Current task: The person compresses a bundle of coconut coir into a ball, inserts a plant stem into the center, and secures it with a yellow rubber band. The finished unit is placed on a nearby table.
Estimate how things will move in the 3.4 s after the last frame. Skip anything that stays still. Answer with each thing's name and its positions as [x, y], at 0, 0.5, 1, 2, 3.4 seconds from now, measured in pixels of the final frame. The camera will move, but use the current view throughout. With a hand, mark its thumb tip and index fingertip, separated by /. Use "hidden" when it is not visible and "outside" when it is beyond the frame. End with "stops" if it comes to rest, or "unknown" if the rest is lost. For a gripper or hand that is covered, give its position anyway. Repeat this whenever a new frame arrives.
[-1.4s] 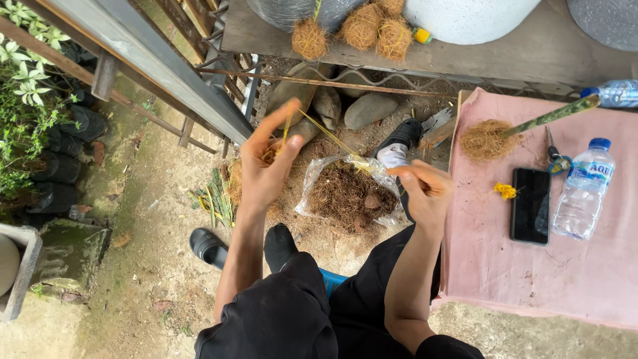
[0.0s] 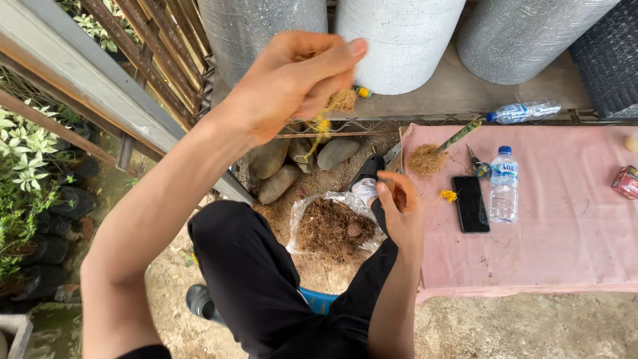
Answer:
coconut coir ball: [313, 62] [347, 103] [338, 100] [332, 89] [346, 95]
tangled yellow string: [321, 128] [413, 131] [405, 142] [343, 120] [371, 127]
left hand: [352, 53]/[335, 94] [385, 120]/[409, 110] [363, 72]/[369, 106] [348, 80]/[343, 85] [371, 112]/[369, 57]
right hand: [380, 187]/[380, 177] [423, 160]/[404, 128] [416, 152]/[405, 144] [376, 153]/[385, 128] [395, 166]/[388, 144]

